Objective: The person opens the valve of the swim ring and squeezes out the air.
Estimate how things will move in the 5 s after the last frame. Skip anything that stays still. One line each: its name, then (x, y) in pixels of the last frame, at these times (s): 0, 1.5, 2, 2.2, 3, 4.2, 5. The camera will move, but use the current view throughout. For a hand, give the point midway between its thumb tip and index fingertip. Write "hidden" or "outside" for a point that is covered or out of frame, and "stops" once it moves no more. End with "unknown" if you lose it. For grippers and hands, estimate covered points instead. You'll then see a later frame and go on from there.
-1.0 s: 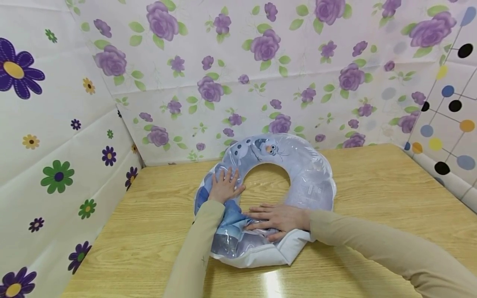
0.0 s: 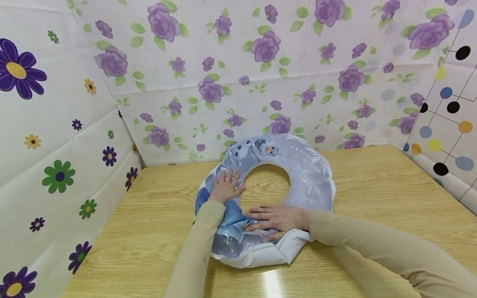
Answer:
right hand: (253, 231) (253, 231) (252, 231) (252, 230) (256, 231) (288, 212) (291, 213)

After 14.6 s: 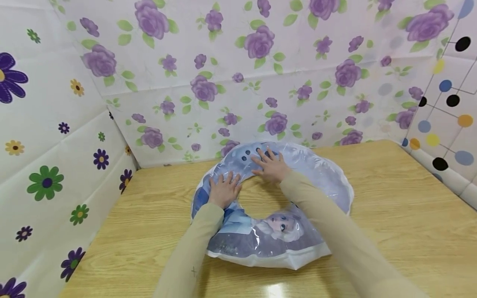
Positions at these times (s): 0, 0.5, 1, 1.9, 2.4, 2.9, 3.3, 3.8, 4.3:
right hand: (249, 164) (253, 167) (254, 169) (268, 169) unknown

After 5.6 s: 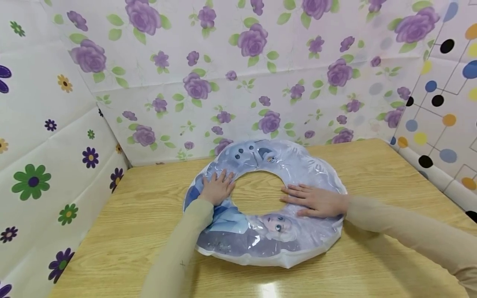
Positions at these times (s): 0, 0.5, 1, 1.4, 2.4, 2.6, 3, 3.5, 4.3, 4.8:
left hand: (231, 176) (238, 176) (256, 207) unknown

